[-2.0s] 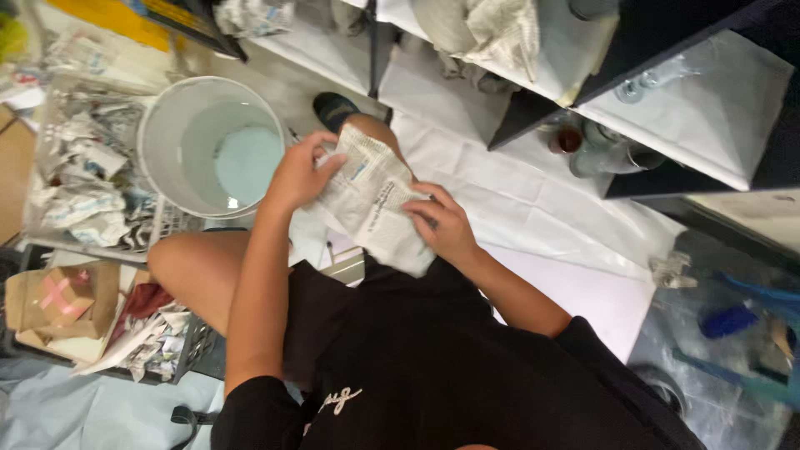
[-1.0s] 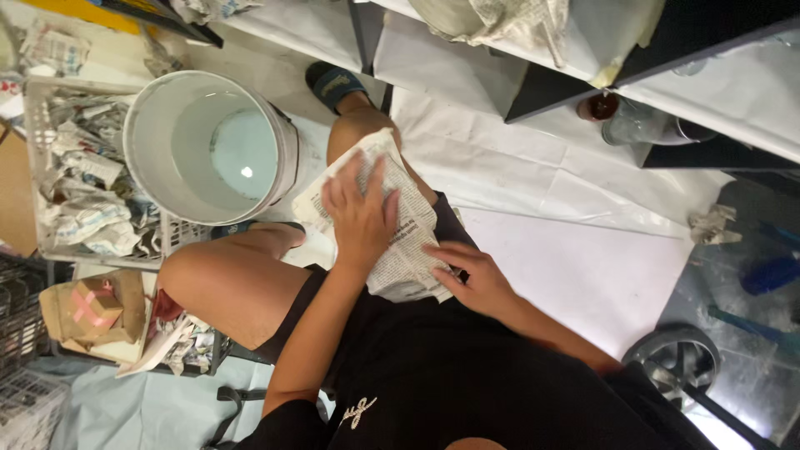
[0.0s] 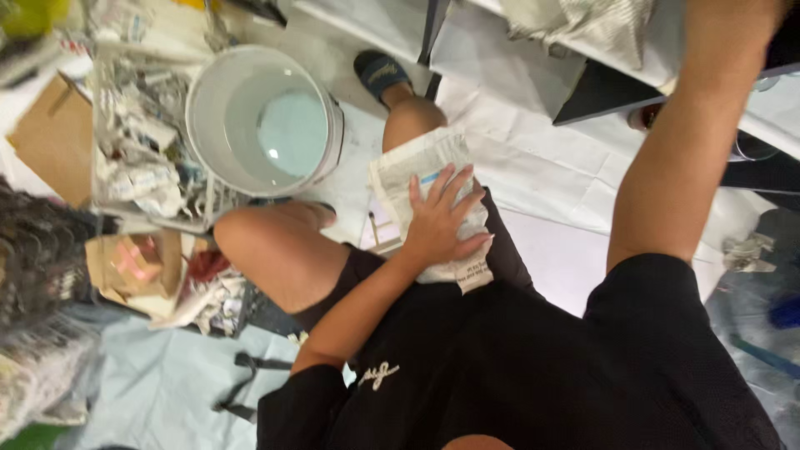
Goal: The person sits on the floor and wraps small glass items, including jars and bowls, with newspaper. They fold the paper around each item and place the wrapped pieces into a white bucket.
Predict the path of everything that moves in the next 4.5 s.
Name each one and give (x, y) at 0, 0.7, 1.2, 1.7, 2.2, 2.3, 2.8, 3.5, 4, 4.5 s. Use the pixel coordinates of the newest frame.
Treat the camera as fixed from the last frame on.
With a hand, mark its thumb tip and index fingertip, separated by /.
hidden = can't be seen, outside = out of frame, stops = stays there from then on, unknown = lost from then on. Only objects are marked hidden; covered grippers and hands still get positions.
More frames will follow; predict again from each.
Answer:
newspaper sheet with black headline: (425, 200) (395, 193) (403, 188) (390, 211) (404, 212) (406, 208) (394, 205) (385, 192) (387, 192) (404, 190)
clear glass with blue print: hidden (377, 151) (386, 187) (380, 156) (383, 156) (384, 153) (376, 155) (374, 144) (380, 158) (407, 186)
left hand: (490, 237)/(481, 193) (464, 244)/(467, 221) (468, 247)/(471, 229) (358, 171)/(324, 145) (382, 181)/(355, 142) (380, 184)/(357, 143) (375, 180)/(352, 143) (374, 169)/(349, 134) (359, 167)/(353, 161) (392, 198)/(372, 159)
right hand: outside (401, 157)/(394, 116) (403, 211)/(384, 169) (396, 180)/(386, 127) (405, 172)/(392, 131) (406, 171)/(390, 133) (396, 181)/(381, 124) (400, 159)/(379, 114) (404, 163)/(372, 131) (424, 182)/(405, 167)

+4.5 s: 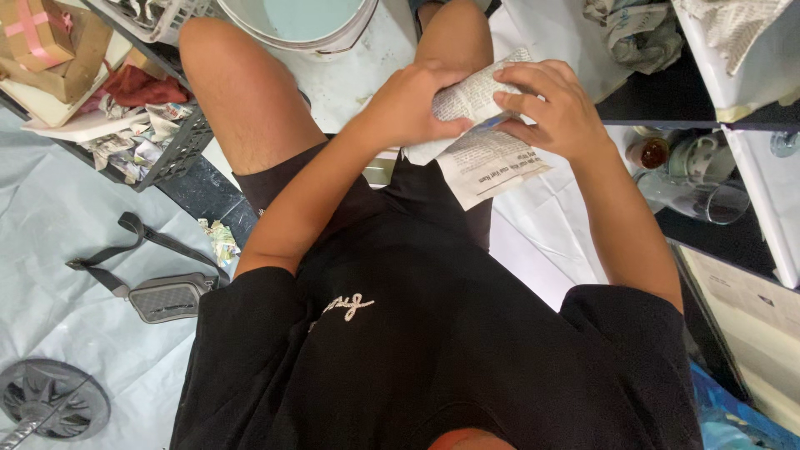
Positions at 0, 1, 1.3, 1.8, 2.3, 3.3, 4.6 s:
newspaper sheet with black headline: (481, 125) (480, 153) (484, 171) (485, 181) (463, 154) (448, 169) outside
left hand: (468, 126)/(469, 72) (481, 202)/(500, 167) (478, 211)/(489, 195) (467, 205)/(474, 155) (435, 174)/(442, 125) (412, 165)/(446, 137) outside
right hand: (500, 128)/(500, 100) (494, 177)/(490, 129) (499, 206)/(491, 150) (521, 203)/(508, 154) (494, 162)/(513, 127) (476, 165)/(478, 167) (736, 122)/outside

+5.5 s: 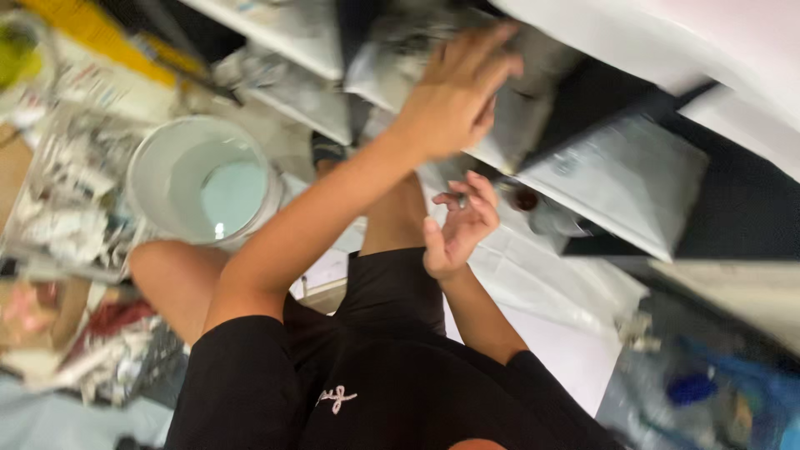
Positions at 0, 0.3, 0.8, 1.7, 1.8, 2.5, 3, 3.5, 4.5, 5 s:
newspaper sheet with blue headline: hidden hidden hidden hidden hidden (159, 278) (322, 287) (375, 309) (378, 287) (379, 323)
left hand: (487, 103)/(510, 68) (318, 200)/(321, 196) (114, 244)/(121, 236) (149, 254)/(144, 243) (145, 260)/(139, 248) (163, 307)/(152, 267) (294, 298)/(263, 265) (361, 309)/(368, 290) (318, 246)/(311, 226) (366, 297)/(364, 279)
right hand: (430, 219)/(479, 197) (350, 242)/(375, 210) (145, 287)/(113, 263) (119, 320)/(86, 296) (119, 313)/(88, 290) (190, 281)/(184, 252) (362, 286)/(353, 276) (385, 299)/(391, 304) (444, 340)/(439, 326) (422, 354)/(409, 349)

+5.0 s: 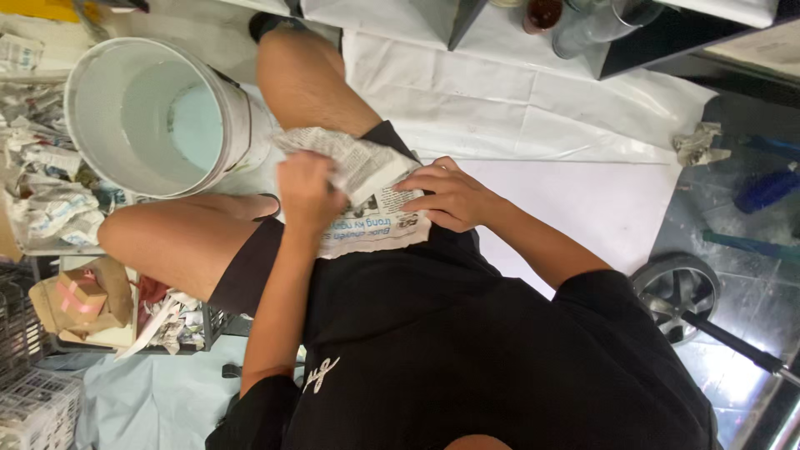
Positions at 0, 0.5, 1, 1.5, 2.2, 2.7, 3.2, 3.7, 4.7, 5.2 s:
newspaper sheet with blue headline: (362, 194) (366, 170) (365, 156) (369, 153) (362, 152) (351, 140) (327, 144) (343, 182) (347, 166) (342, 182)
small blue cup with white inside: hidden hidden hidden hidden outside (386, 113) (305, 154) (317, 147) (309, 160) (298, 163)
left hand: (346, 174)/(329, 152) (395, 159)/(371, 133) (407, 164)/(403, 125) (406, 161)/(402, 148) (401, 160)/(398, 147) (398, 165)/(400, 148) (280, 117)/(239, 96) (315, 154)/(311, 149) (331, 160)/(326, 152) (333, 145)/(332, 114)
right hand: (426, 211)/(410, 210) (507, 29)/(506, 14) outside outside outside (424, 139)/(427, 126) (365, 175)/(348, 174) (369, 177)/(358, 169) (360, 177)/(342, 164) (374, 204)/(343, 170)

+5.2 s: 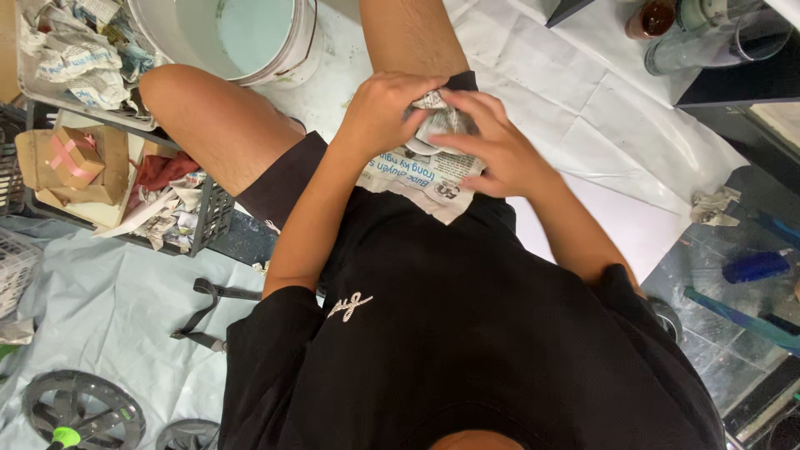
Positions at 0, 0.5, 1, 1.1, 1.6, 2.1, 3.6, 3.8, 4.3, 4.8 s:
newspaper sheet with blue headline: (428, 153) (426, 138) (403, 137) (397, 136) (403, 125) (410, 123) hidden hidden hidden hidden
left hand: (428, 110)/(444, 76) (424, 105)/(440, 75) (403, 119)/(409, 85) (380, 137)/(370, 96) (395, 139)/(397, 138) (409, 160)/(417, 140) (455, 139)/(468, 117) (437, 139)/(450, 124) (221, 159)/(224, 146) (111, 121)/(108, 114)
right hand: (452, 186)/(434, 141) (457, 152)/(452, 149) (429, 125)/(438, 114) (434, 120)/(441, 109) (437, 115)/(416, 92) (423, 158)/(413, 124) unknown

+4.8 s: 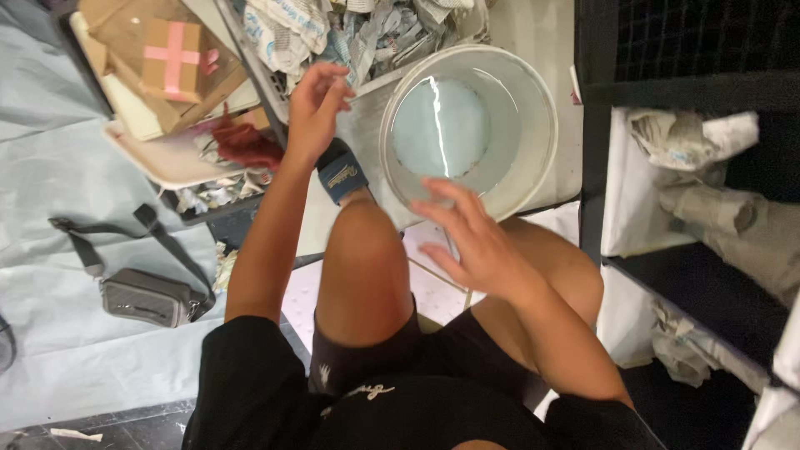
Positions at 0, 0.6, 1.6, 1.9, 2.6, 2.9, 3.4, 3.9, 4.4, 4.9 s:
folded crumpled newspaper piece: hidden hidden (380, 22) (377, 103) (423, 297) (472, 327) (508, 338) (492, 275) (503, 270) (508, 278)
left hand: (342, 85)/(345, 75) (378, 65)/(380, 57) (359, 39)/(355, 28) (353, 129)/(340, 99) (393, 285)/(384, 253) (445, 368)/(482, 317) (496, 383)/(542, 314) (500, 318)/(501, 235) (503, 309)/(504, 231) (486, 300)/(523, 244)
right hand: (421, 250)/(414, 208) (429, 218)/(422, 174) (410, 235)/(403, 202) (423, 241)/(431, 202) (469, 309)/(485, 290) (509, 300)/(536, 291) (555, 345)/(557, 289) (503, 280)/(506, 270) (519, 269)/(520, 268) (486, 289)/(500, 265)

